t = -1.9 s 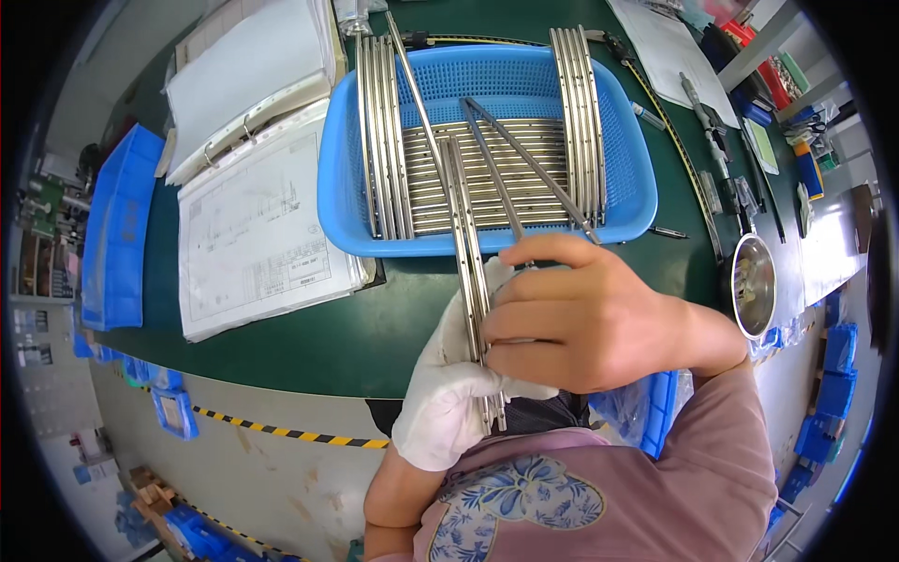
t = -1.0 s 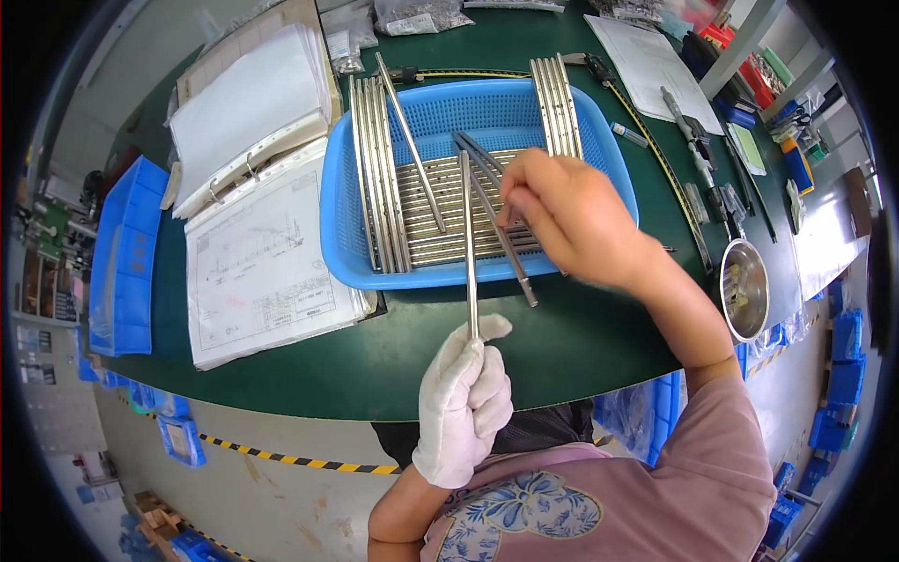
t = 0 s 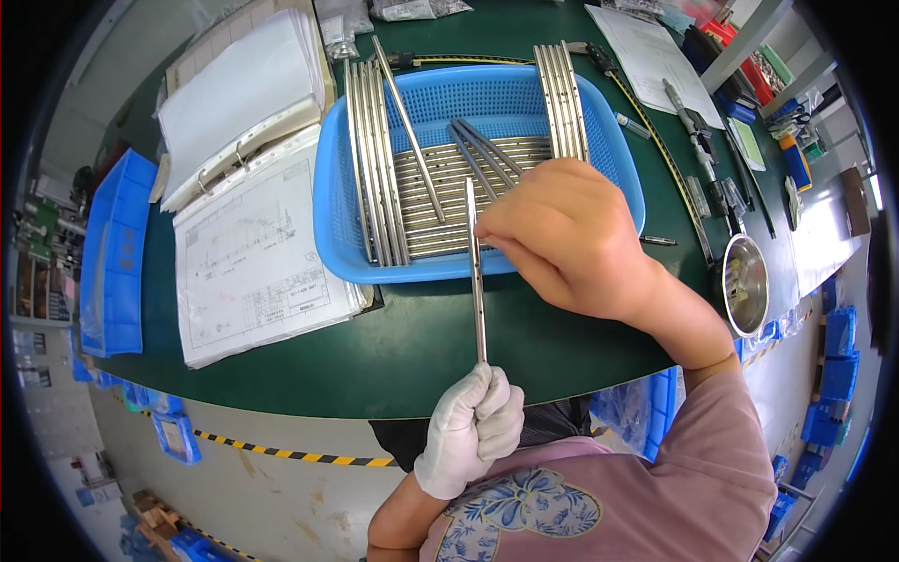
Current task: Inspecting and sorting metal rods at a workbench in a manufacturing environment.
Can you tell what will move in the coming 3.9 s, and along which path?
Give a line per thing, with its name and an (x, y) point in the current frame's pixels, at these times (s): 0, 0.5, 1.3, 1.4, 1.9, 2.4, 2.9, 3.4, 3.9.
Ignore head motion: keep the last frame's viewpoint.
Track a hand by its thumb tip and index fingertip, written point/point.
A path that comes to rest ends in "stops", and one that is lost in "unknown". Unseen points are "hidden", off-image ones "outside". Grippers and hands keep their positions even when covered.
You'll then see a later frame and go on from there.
thin metal pin gauge: hidden hidden hidden hidden (487, 317) (486, 325) (485, 333) (484, 341) hidden
left hand: (474, 357)/(477, 415) (484, 365)/(482, 423) (475, 365)/(473, 424) (474, 362)/(472, 422) (477, 360)/(472, 421) (476, 362)/(483, 417) (483, 391)/(504, 403) (484, 388)/(508, 400) (450, 386)/(469, 392)
right hand: (500, 235)/(499, 227) (521, 241)/(522, 234) (508, 288)/(503, 278) (507, 283)/(504, 273) (507, 309)/(506, 309) (506, 310)/(499, 306) (507, 342)/(503, 340) (509, 331)/(502, 325) (477, 363)/(479, 350)

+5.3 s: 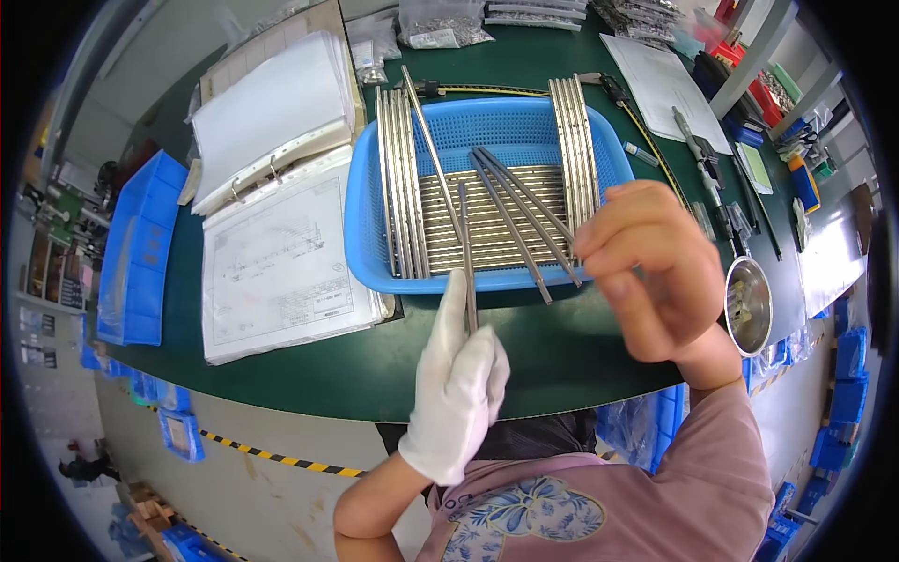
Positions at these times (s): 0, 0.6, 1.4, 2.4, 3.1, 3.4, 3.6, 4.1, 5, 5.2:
thin metal pin gauge: (572, 259) (691, 139) (645, 154) (516, 251) (512, 255) (510, 264) (511, 276) (514, 305) (511, 336) (513, 338)
drilled steel rod: (469, 274) (590, 201) (591, 181) hidden hidden hidden hidden hidden hidden hidden
drilled steel rod: (434, 155) (434, 155) (460, 145) (494, 292) (503, 295) (504, 301) (508, 307) (507, 306) hidden hidden
left hand: (487, 334)/(457, 279) (558, 201)/(522, 237) (448, 149)/(431, 156) (493, 365)/(527, 373) (502, 369)/(540, 375) (504, 376)/(540, 385) stops
right hand: (593, 273)/(598, 260) (721, 156)/(722, 135) (670, 156)/(676, 145) (538, 247)/(535, 238) (534, 257)/(533, 247) (532, 262)/(531, 256) (529, 267)/(530, 265) (534, 298)/(534, 292) (543, 333)/(540, 322) (539, 334)/(528, 326)

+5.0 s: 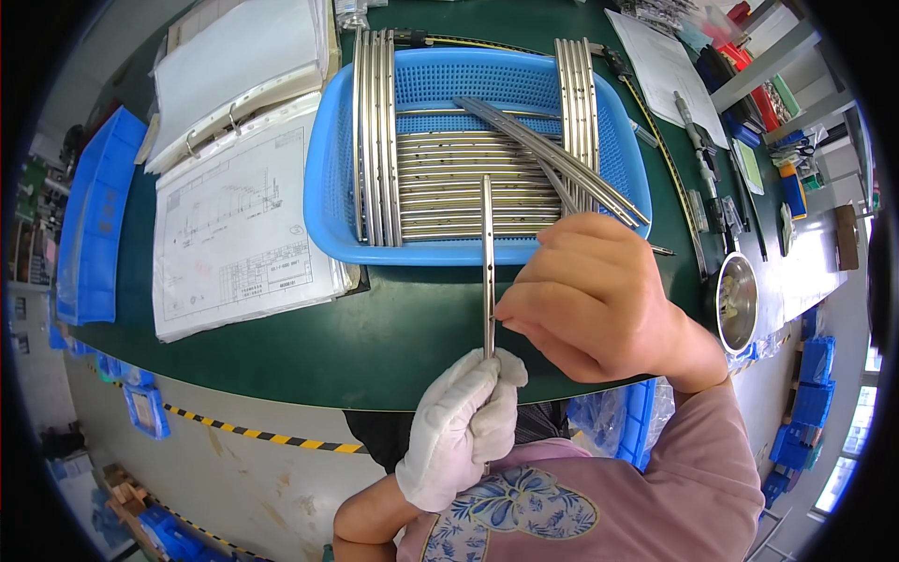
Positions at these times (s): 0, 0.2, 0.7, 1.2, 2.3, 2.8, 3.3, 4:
thin metal pin gauge: (496, 319) (497, 321) (498, 328) (499, 336) (504, 357) (501, 350) (559, 310) (663, 226)
drilled steel rod: hidden hidden (488, 284) (495, 274) (493, 272) (491, 272) (488, 269) (490, 208)
right hand: (531, 316)/(532, 305) (526, 317)/(517, 309) (521, 315)/(529, 302) (530, 339)/(525, 318) (534, 359)/(531, 337) (532, 346)/(521, 336) (523, 342)/(507, 332) (696, 248)/(702, 219)

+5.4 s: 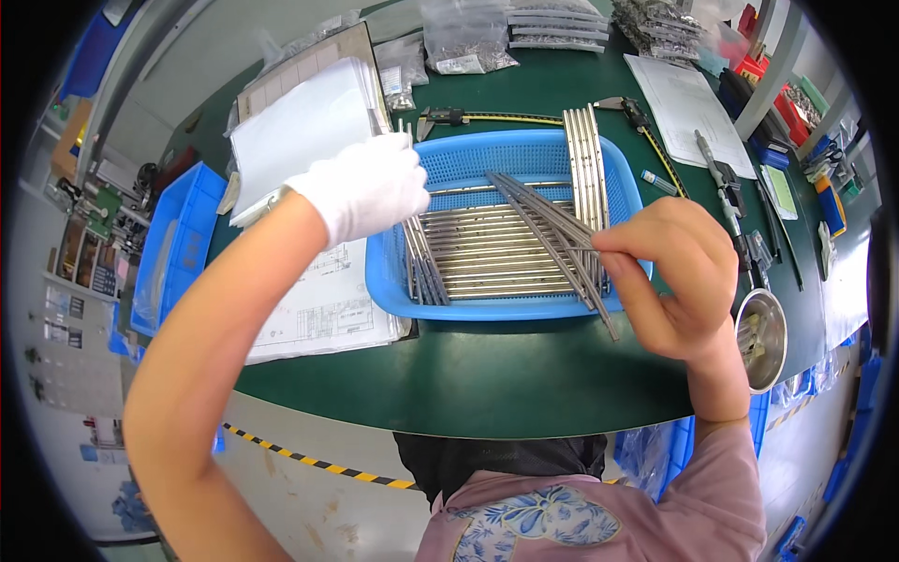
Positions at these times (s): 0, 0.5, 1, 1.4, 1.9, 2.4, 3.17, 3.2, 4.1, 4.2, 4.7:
thin metal pin gauge: (582, 249) (558, 268) (534, 298) (535, 300) (527, 321) (518, 342) (515, 357) (515, 357) (507, 383) hidden hidden
drilled steel rod: (431, 260) (485, 315) (530, 359) (529, 365) (527, 373) (516, 365) (513, 351) (514, 351) (505, 338) stops
drilled steel rod: (424, 260) (478, 304) (518, 346) (518, 353) (518, 362) (505, 354) (502, 343) (502, 343) (493, 338) stops
drilled steel rod: (416, 260) (471, 297) (508, 345) (506, 352) (503, 360) (491, 353) (487, 343) (488, 343) (480, 338) stops
left hand: (394, 200)/(392, 202) (451, 382)/(456, 387) (530, 400)/(543, 393) unknown
right hand: (610, 246)/(614, 243) (581, 267)/(582, 260) (556, 294)/(552, 287) (557, 299)/(554, 293) (551, 327)/(552, 320) (538, 339)/(538, 331) (549, 359)/(537, 345) (548, 359)/(536, 345) (538, 379)/(528, 364) (538, 384)/(529, 367) (533, 379)/(519, 372)

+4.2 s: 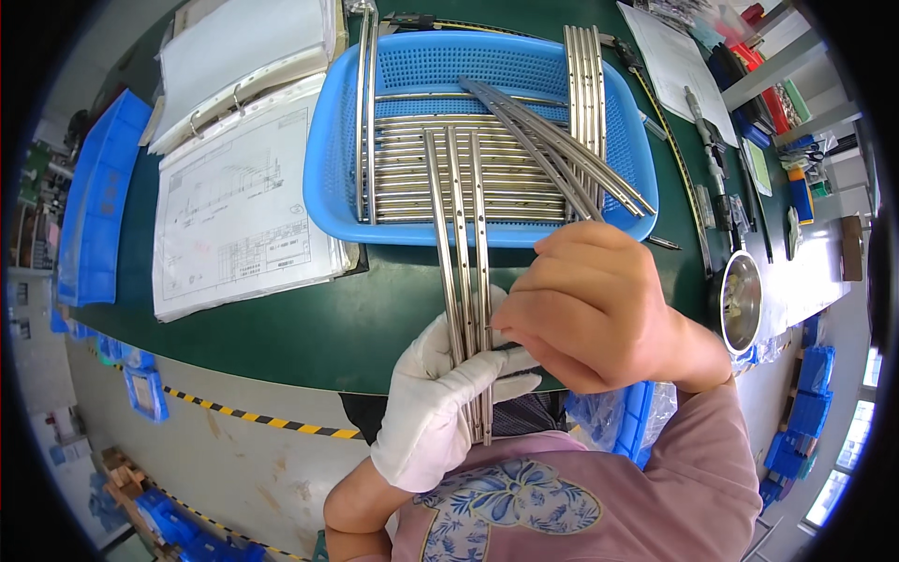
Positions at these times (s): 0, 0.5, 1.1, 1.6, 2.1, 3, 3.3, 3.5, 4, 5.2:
thin metal pin gauge: hidden hidden hidden hidden hidden hidden hidden (430, 267) (486, 196) (480, 262)
drilled steel rod: (483, 274) (478, 268) (478, 271) (480, 268) (482, 262) (479, 226) (470, 186) (509, 162) stops
drilled steel rod: (465, 274) (464, 268) (465, 271) (467, 269) (471, 262) (450, 243) (433, 232) (427, 242) (471, 269) (477, 266)
drilled steel rod: (448, 274) (447, 268) (452, 271) (453, 269) (458, 262) (438, 242) (421, 231) (411, 241) (455, 268) (464, 266)
left hand: (492, 351)/(490, 297) (490, 338)/(484, 281) (489, 374)/(485, 285) (496, 367)/(484, 279) (504, 351)/(485, 262) (471, 308)/(487, 267) (436, 317)/(456, 285) (436, 322)/(459, 291) (466, 352)/(482, 318) (465, 368)/(479, 326)
right hand: (528, 333)/(522, 312) (521, 326)/(508, 319) (519, 318)/(530, 307) (520, 353)/(519, 338) (531, 340)/(531, 327) (480, 370)/(470, 358) (440, 313)/(441, 306) (454, 262)/(453, 255) (515, 200)/(520, 193) (502, 263)/(499, 254)

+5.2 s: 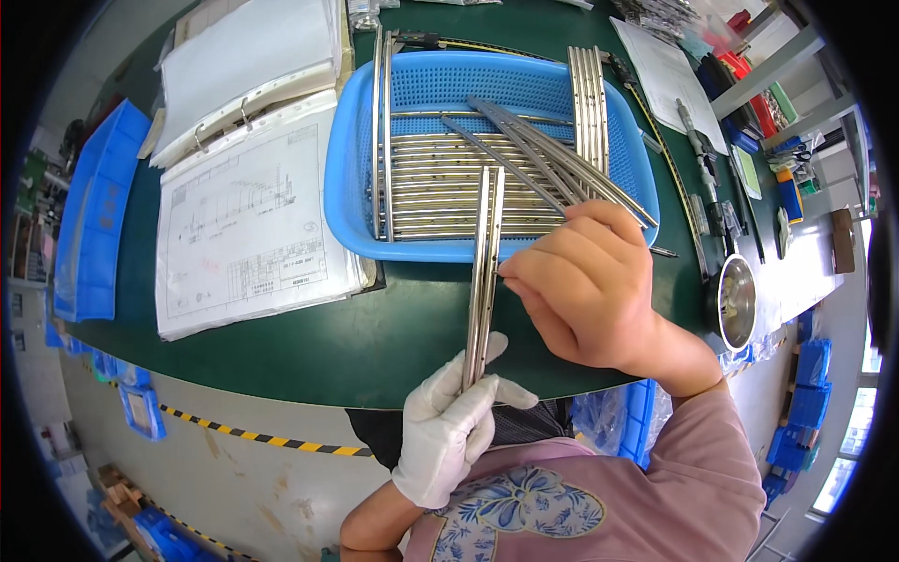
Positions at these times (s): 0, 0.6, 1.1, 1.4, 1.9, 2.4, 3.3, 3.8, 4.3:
thin metal pin gauge: (500, 277) (495, 307) (508, 306) (494, 355) (498, 350) (503, 344) (503, 367) (503, 380) hidden
drilled steel rod: (490, 281) (490, 282) (499, 283) (498, 276) (493, 294) (496, 301) (491, 295) stops
drilled steel rod: (478, 281) (479, 282) (489, 280) (488, 275) (484, 292) (480, 299) (479, 293) stops
left hand: (484, 379)/(493, 339) (487, 377)/(495, 341) (494, 376)/(504, 340) (497, 376)/(510, 347) (472, 366)/(503, 343) (498, 401)/(502, 324) (500, 395)/(490, 299) (501, 394)/(482, 302) (492, 376)/(485, 288)
right hand: (520, 277)/(519, 269) (522, 309)/(519, 301) (536, 314)/(532, 298) (517, 355)/(510, 340) (521, 349)/(511, 346) (532, 338)/(526, 328) (535, 336)/(519, 326) (533, 373)/(532, 363) (525, 366)/(521, 354)

